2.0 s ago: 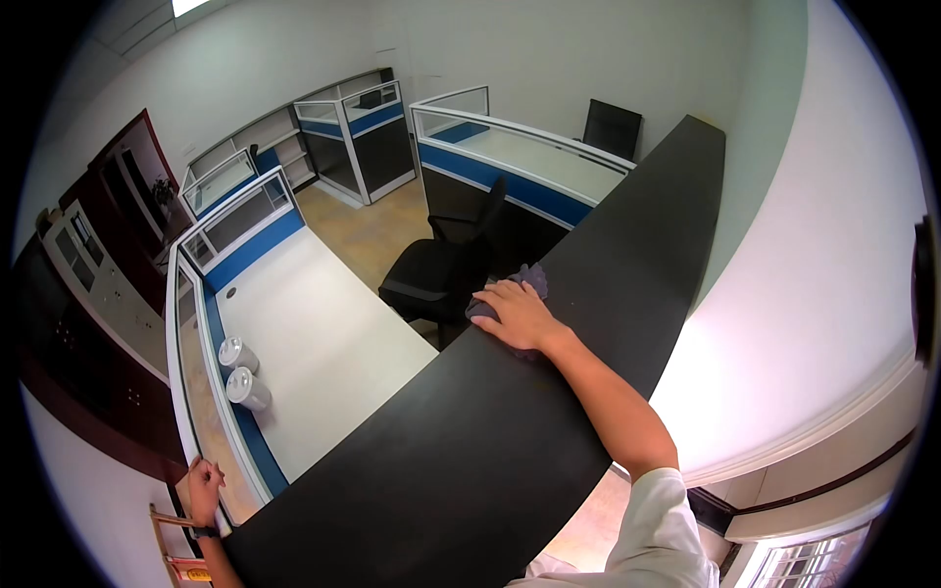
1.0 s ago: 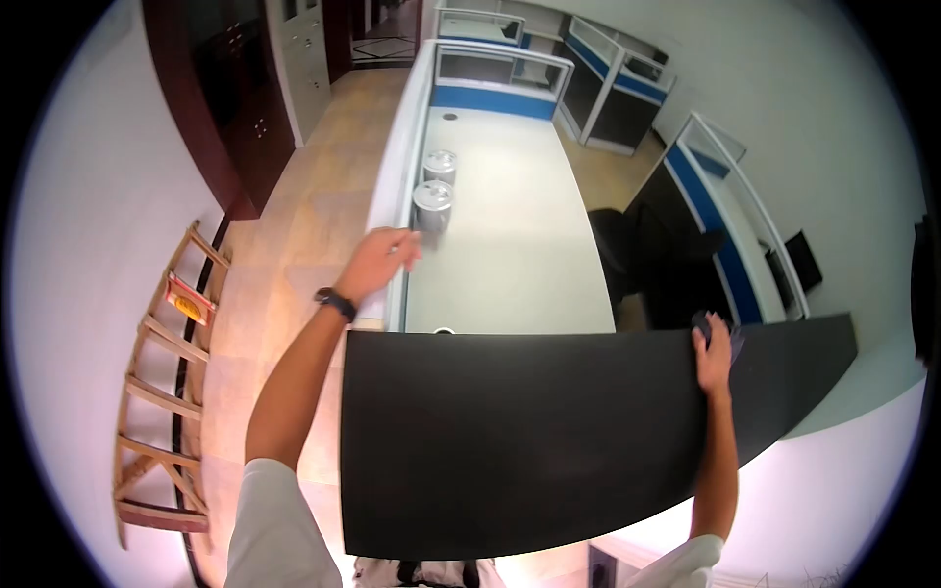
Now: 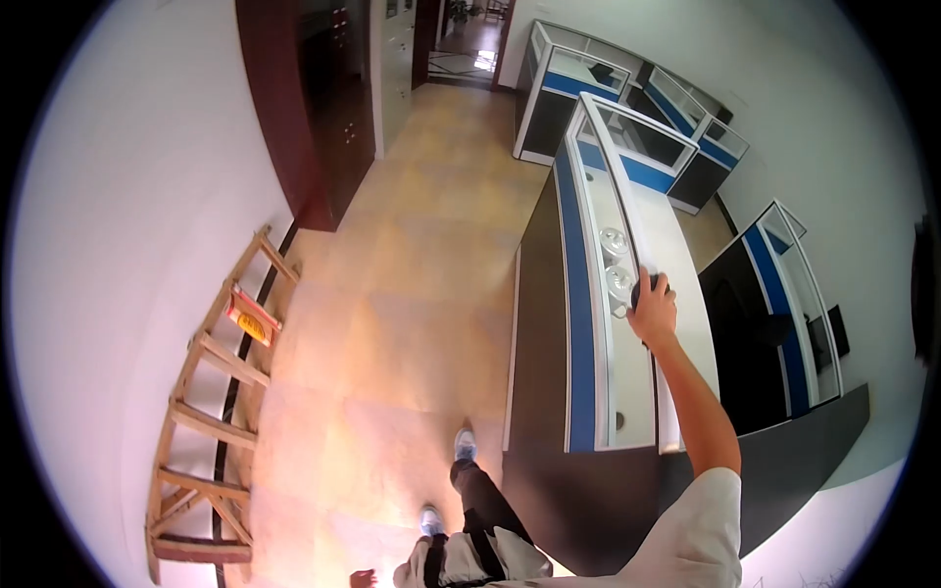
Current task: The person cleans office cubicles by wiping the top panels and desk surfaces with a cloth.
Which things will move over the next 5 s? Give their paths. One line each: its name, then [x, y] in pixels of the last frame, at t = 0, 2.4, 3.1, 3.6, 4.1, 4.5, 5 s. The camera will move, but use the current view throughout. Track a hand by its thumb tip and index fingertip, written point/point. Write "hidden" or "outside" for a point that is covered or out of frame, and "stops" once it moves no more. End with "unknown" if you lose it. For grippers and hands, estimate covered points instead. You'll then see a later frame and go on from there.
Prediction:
dark grey cleaning cloth: [644, 293] [695, 158] [703, 171] [769, 189] [782, 219] [794, 227] [802, 231]
left hand: [373, 567]/[375, 571] [495, 138]/[491, 143] [600, 158]/[597, 164] [650, 167]/[647, 169] [691, 196]/[687, 195] [741, 208]/[740, 211] [741, 222]/[738, 220]
right hand: [632, 313]/[644, 267] [691, 155]/[702, 159] [701, 167]/[704, 176] [765, 191]/[775, 186] [781, 220]/[793, 221] [793, 226]/[802, 230] [800, 230]/[806, 235]

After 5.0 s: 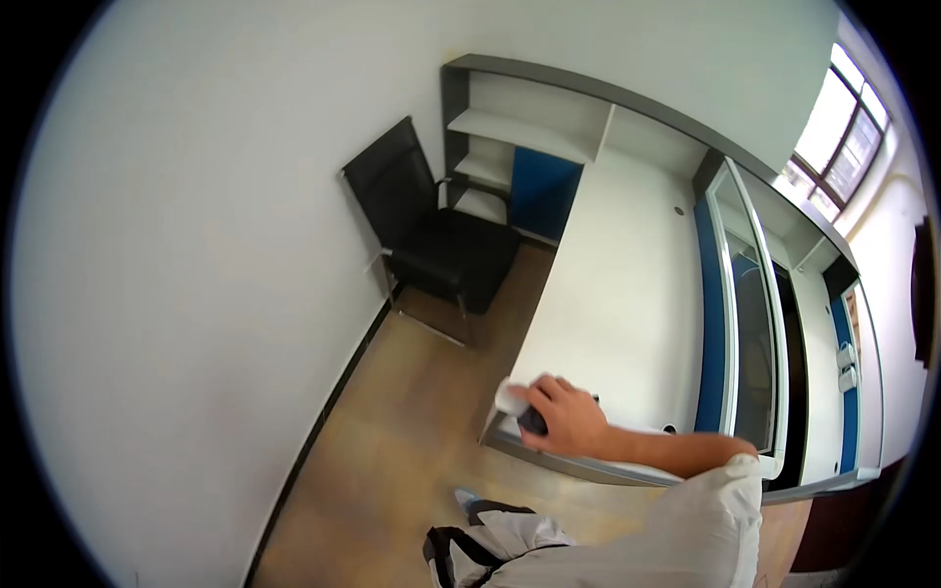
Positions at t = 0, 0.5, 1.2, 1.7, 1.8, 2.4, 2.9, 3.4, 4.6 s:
dark grey cleaning cloth: [537, 419] [482, 369] [519, 367] [591, 359] [597, 359] [609, 383] [604, 390] stops
left hand: [429, 572]/[436, 578] [325, 384]/[320, 399] [385, 336]/[378, 342] [452, 306]/[443, 307] [484, 296]/[473, 297] [565, 301]/[557, 304] [590, 295]/[591, 300] stops
right hand: [526, 433]/[516, 391] [470, 376]/[484, 368] [532, 366]/[541, 366] [566, 369]/[584, 375] [568, 371]/[587, 377] [595, 397]/[609, 403] [603, 403]/[615, 407] [607, 405]/[618, 409] [614, 407]/[624, 408]

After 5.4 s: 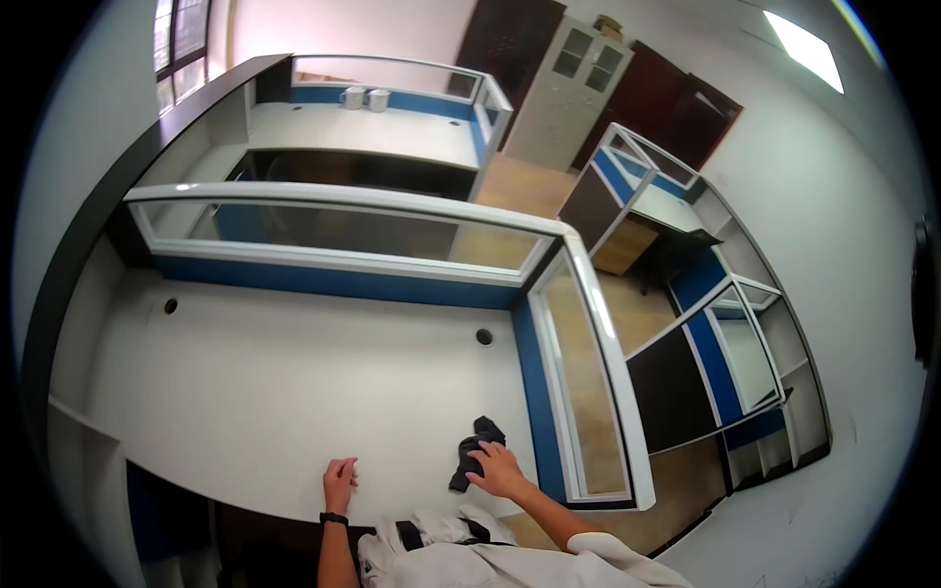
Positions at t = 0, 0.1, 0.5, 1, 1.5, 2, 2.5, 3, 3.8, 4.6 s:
dark grey cleaning cloth: [475, 451] [477, 449] [478, 449] [478, 449] [478, 449] [478, 449] [479, 448] [500, 464] [515, 471] [509, 470]
left hand: [350, 464]/[356, 464] [350, 464]/[354, 462] [407, 474]/[407, 471] [422, 476]/[420, 471] [422, 486]/[424, 480] [429, 490]/[433, 484] [376, 482]/[368, 471] [351, 477]/[344, 468] [341, 476]/[334, 465] [343, 476]/[335, 466]
right hand: [469, 476]/[473, 454] [457, 488]/[458, 468] [421, 487]/[419, 485] [425, 484]/[423, 489] [422, 496]/[424, 498] [422, 502]/[423, 500] [463, 478]/[466, 448] [485, 480]/[498, 468] [503, 476]/[515, 462] [493, 485]/[504, 470]

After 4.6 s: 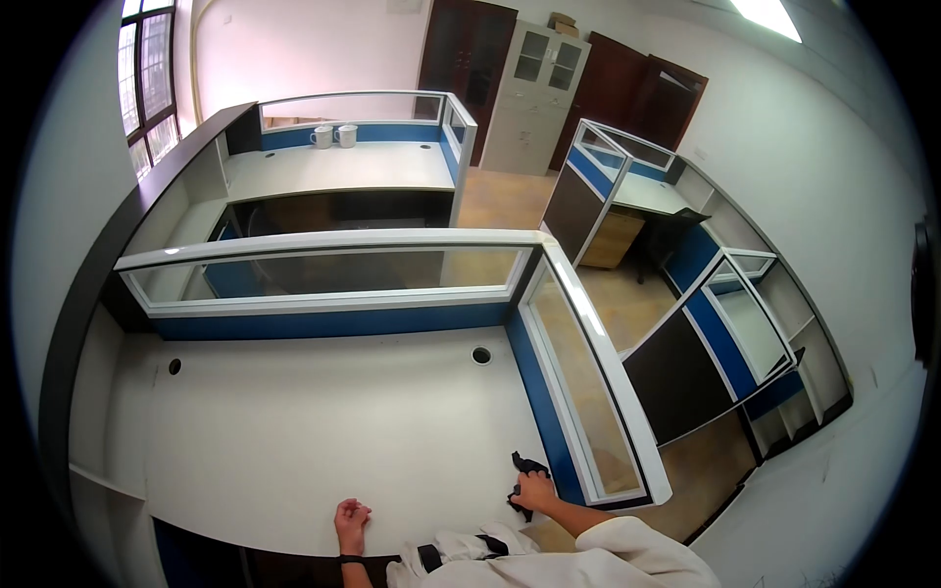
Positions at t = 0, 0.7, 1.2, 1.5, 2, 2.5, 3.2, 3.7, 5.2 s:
dark grey cleaning cloth: [525, 482] [518, 448] [520, 452] [533, 485] [532, 484] [531, 487] [518, 495] [499, 458] [434, 458]
left hand: [363, 510]/[353, 501] [361, 508]/[351, 499] [364, 506]/[354, 497] [363, 507]/[353, 498] [358, 509]/[350, 499] [359, 508]/[351, 499] [365, 507]/[362, 506] [379, 479]/[377, 476] [388, 475]/[385, 483]
right hand: [512, 499]/[521, 483] [503, 458]/[519, 445] [508, 466]/[523, 451] [520, 505]/[530, 488] [519, 503]/[527, 487] [519, 503]/[530, 489] [501, 526]/[507, 510] [482, 481]/[486, 467] [435, 488]/[433, 476]

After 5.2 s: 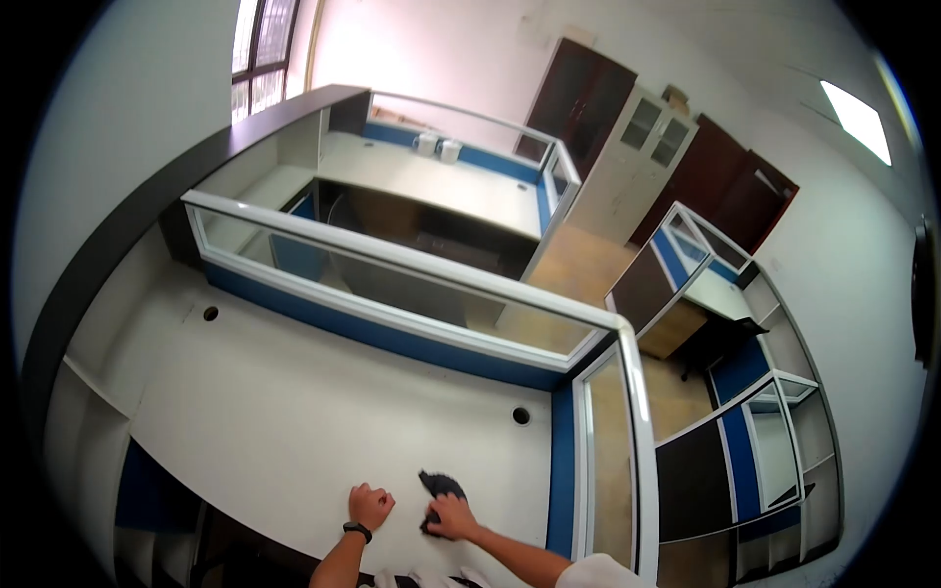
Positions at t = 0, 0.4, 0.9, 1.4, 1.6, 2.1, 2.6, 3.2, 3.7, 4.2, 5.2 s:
dark grey cleaning cloth: [441, 498] [501, 543] [491, 541] [491, 541] [500, 550] [494, 545] [473, 538] [473, 538] [465, 547] [474, 537] [431, 399]
left hand: [390, 498]/[383, 505] [399, 527]/[391, 533] [398, 532]/[389, 535] [401, 531]/[392, 536] [400, 531]/[392, 537] [401, 535]/[393, 537] [402, 538]/[395, 537] [402, 540]/[395, 538] [381, 543]/[374, 543] [370, 512]/[365, 517] [373, 509]/[367, 514]
right hand: [430, 525]/[432, 514] [485, 552]/[497, 547] [368, 582]/[352, 562] [437, 546]/[436, 530] [503, 546]/[505, 542] [458, 544]/[462, 537] [368, 572]/[341, 546] [367, 567]/[347, 546] [460, 543]/[467, 533] [474, 557]/[481, 547] [429, 392]/[439, 378]

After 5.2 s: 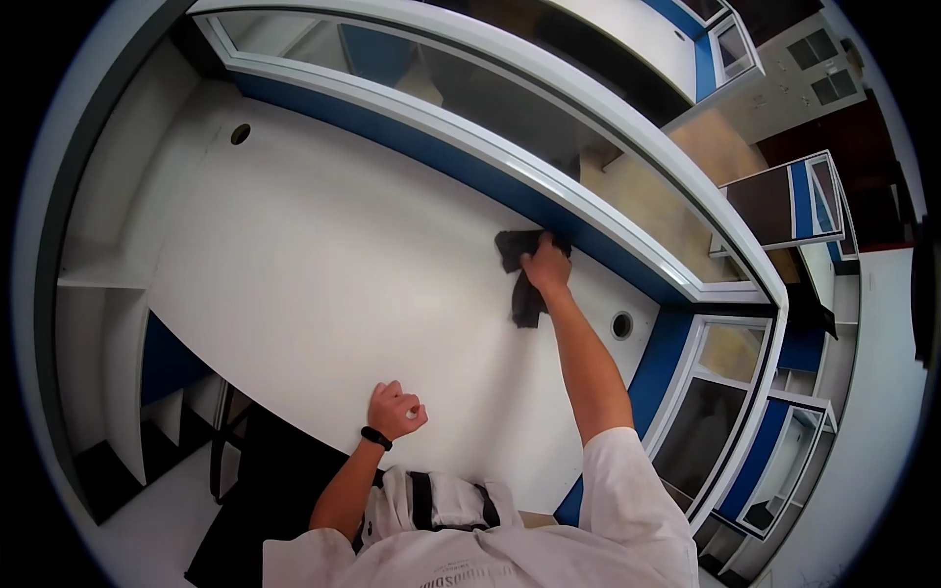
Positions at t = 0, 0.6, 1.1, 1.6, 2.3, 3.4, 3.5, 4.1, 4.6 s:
dark grey cleaning cloth: [525, 270] [470, 396] [553, 444] [420, 441] [561, 450] [431, 411] [390, 398] [314, 389] [464, 444]
left hand: [419, 406]/[411, 412] [420, 401]/[416, 398] [400, 402]/[386, 395] [394, 399]/[383, 390] [394, 398]/[384, 389] [418, 432]/[429, 414] [384, 423]/[388, 401] [345, 409]/[330, 385] [494, 449]/[504, 436]
right hand: [525, 260]/[542, 243] [469, 429]/[477, 418] [538, 449]/[558, 435] [418, 458]/[401, 441] [540, 461]/[560, 450] [531, 457]/[533, 453] [532, 457]/[532, 454] [538, 452]/[541, 450] [539, 447]/[542, 445]

